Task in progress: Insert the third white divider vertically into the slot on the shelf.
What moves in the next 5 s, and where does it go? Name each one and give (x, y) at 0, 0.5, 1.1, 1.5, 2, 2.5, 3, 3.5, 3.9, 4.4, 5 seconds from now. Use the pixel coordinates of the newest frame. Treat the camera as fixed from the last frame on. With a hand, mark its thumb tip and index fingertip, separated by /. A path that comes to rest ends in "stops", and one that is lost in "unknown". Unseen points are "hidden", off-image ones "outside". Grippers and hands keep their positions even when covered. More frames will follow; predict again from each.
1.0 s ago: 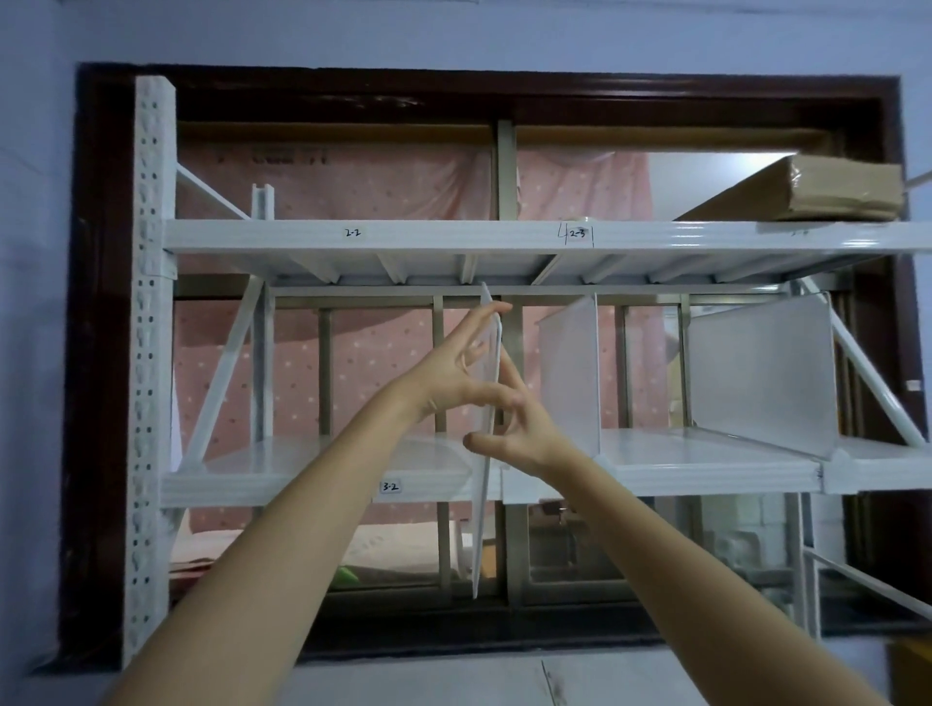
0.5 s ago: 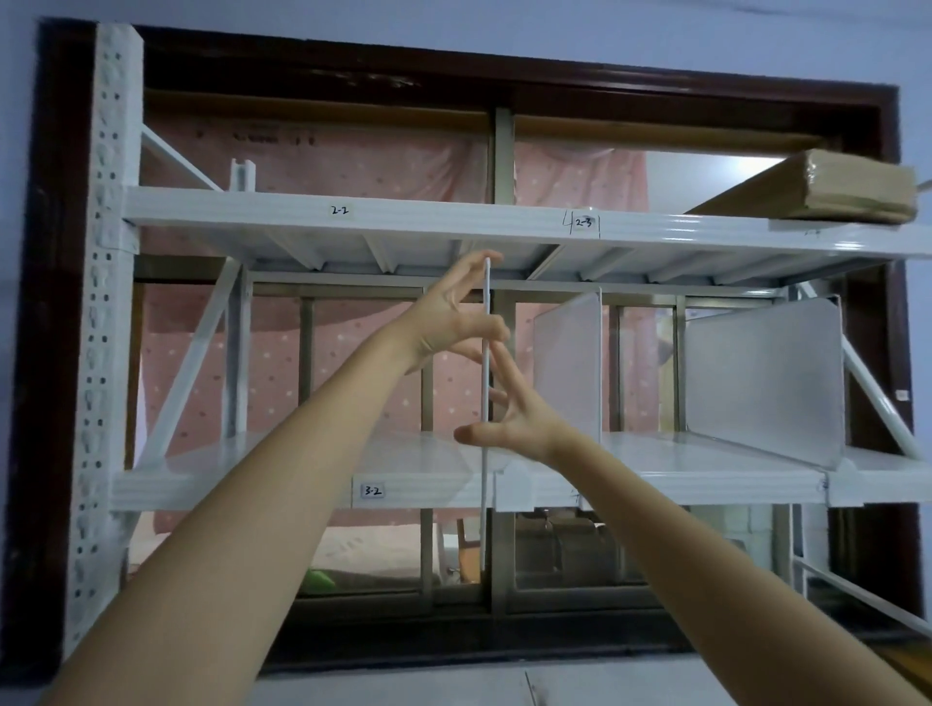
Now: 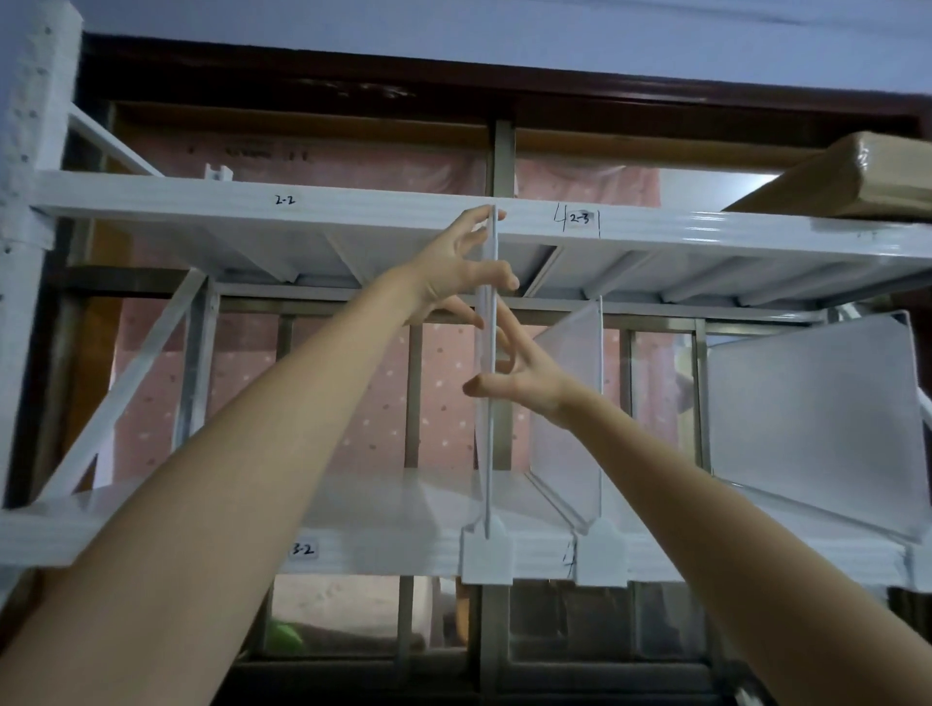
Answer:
white divider panel: (488, 371) (488, 371) (485, 384) (486, 383) (488, 388) (482, 397) (506, 393) (487, 394) stops
left hand: (519, 282)/(507, 218) (515, 304)/(502, 253) (505, 320)/(498, 278) (505, 319)/(498, 281) (513, 319)/(500, 283) (501, 319)/(491, 288) (538, 322)/(535, 292) (512, 329)/(501, 292) unknown
right hand: (460, 389)/(475, 290) (471, 382)/(480, 308) (472, 396)/(479, 324) (469, 397)/(476, 328) (463, 408)/(482, 343) (468, 433)/(474, 363) (486, 435)/(497, 366) (469, 446)/(482, 369) unknown

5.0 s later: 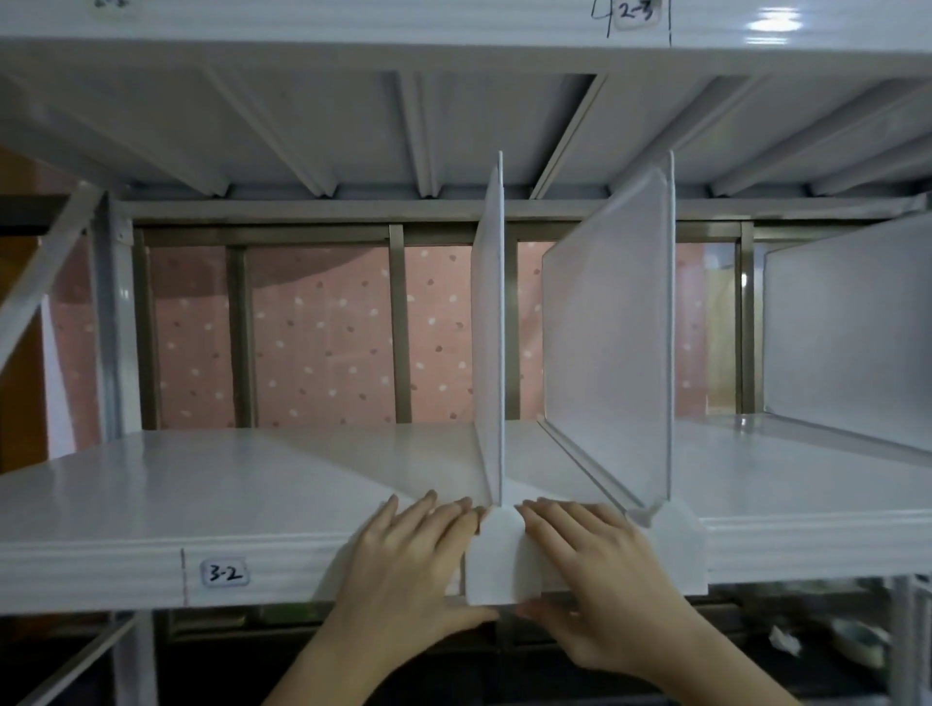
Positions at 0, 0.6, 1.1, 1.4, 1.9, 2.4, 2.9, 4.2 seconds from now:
white divider panel: (491, 335) (460, 328) (436, 330) (427, 338) (373, 357) (279, 369) (225, 388) (211, 335)
white slotted divider holder: (501, 558) (459, 560) (432, 558) (422, 557) (366, 560) (268, 562) (210, 565) (190, 566)
left hand: (510, 624)/(469, 539) (446, 622)/(434, 518) (407, 632)/(395, 541) (405, 633)/(390, 538) (344, 636)/(341, 534) (240, 624)/(242, 536) (189, 640)/(211, 534) (174, 625)/(166, 538)
right hand: (516, 614)/(514, 525) (478, 601)/(493, 505) (457, 601)/(490, 501) (445, 601)/(461, 508) (382, 598)/(407, 506) (283, 606)/(312, 514) (220, 605)/(259, 519) (231, 634)/(227, 522)

